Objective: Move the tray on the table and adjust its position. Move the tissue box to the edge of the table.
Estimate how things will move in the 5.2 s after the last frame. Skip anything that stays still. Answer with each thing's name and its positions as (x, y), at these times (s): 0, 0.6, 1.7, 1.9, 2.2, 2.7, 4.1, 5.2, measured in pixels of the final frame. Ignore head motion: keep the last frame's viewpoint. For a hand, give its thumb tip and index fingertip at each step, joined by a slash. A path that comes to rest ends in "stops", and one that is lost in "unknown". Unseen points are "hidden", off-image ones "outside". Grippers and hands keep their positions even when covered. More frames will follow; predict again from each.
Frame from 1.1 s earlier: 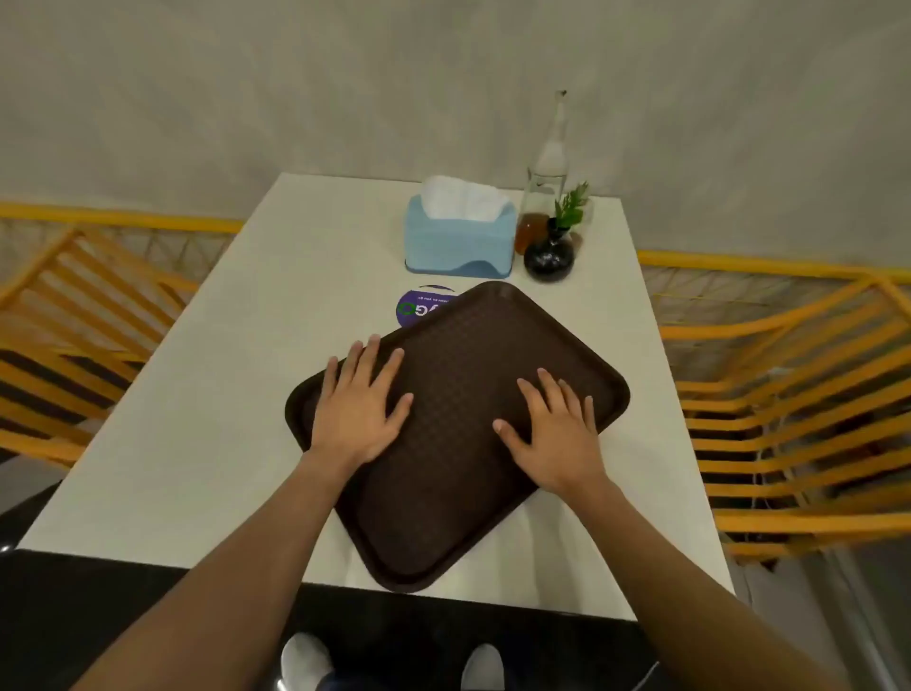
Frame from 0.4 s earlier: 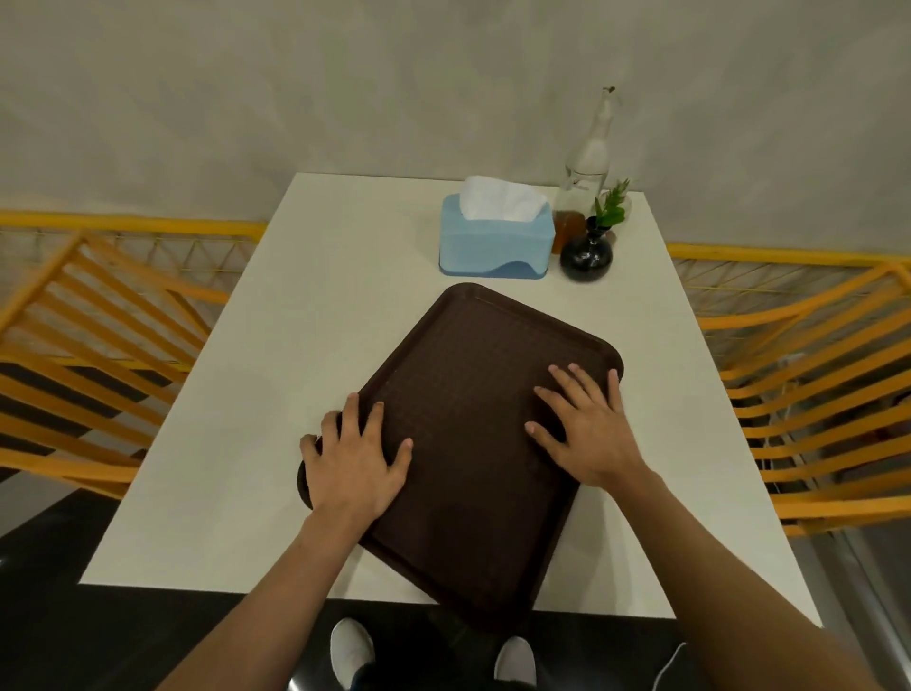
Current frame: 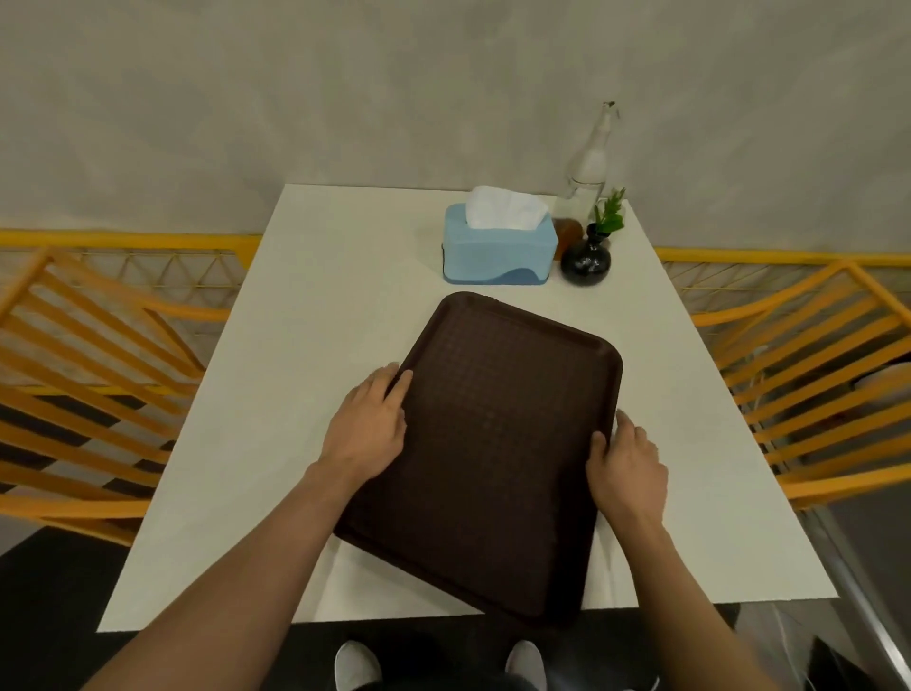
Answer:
dark brown tray: (491, 435) (431, 423) (325, 399) (330, 376) (336, 376) (334, 389) (335, 376) (335, 376)
left hand: (402, 408)/(404, 369) (327, 425)/(313, 388) (213, 433)/(194, 398) (217, 406)/(207, 370) (221, 403)/(213, 365) (220, 421)/(211, 381) (272, 356)/(255, 320) (492, 261)/(457, 220)
right hand: (601, 434)/(622, 415) (528, 390)/(541, 367) (402, 410)/(429, 369) (403, 393)/(432, 356) (403, 399)/(440, 360) (404, 417)/(443, 375) (426, 364)/(469, 326) (515, 259)/(557, 229)

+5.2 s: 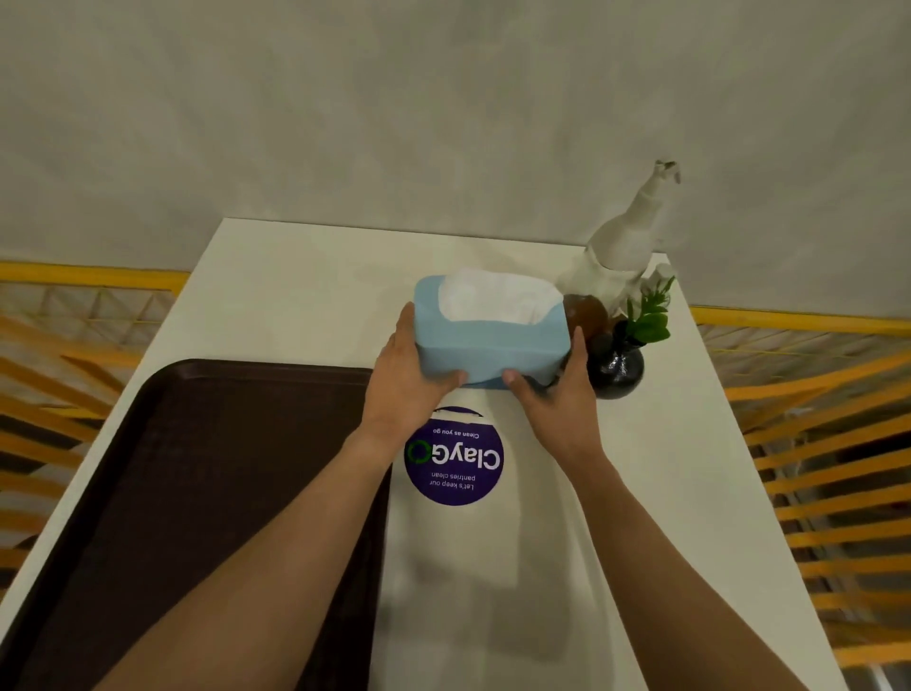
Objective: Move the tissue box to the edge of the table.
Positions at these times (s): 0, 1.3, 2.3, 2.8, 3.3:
light blue tissue box: (491, 332) (206, 271) (246, 234) (262, 222) (265, 220)
left hand: (473, 373)/(428, 307) (162, 312)/(125, 241) (205, 278)/(179, 205) (221, 263)/(188, 196) (221, 261)/(201, 213)
right hand: (507, 369)/(571, 323) (235, 315)/(298, 271) (268, 262)/(317, 233) (284, 253)/(330, 223) (295, 255)/(330, 221)

